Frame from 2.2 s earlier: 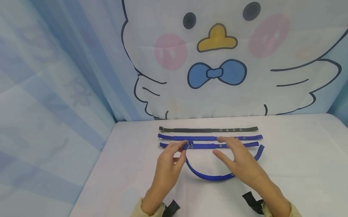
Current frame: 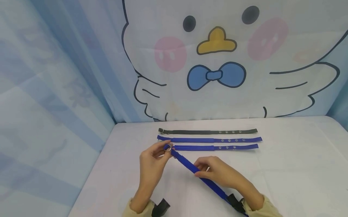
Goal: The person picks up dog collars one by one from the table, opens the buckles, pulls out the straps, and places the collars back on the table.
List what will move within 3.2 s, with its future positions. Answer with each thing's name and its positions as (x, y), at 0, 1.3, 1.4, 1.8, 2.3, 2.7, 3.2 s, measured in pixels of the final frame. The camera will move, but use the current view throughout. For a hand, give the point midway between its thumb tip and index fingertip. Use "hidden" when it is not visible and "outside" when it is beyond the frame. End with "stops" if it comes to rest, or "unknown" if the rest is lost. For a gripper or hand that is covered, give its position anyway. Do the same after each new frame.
blue dog collar: (208, 181) (211, 162) (209, 161) (205, 157) (207, 156) stops
left hand: (172, 145) (155, 147) (154, 148) (150, 148) (153, 149) (157, 151) (159, 154)
right hand: (194, 172) (230, 168) (234, 167) (248, 164) (253, 160) (252, 158) (253, 157)

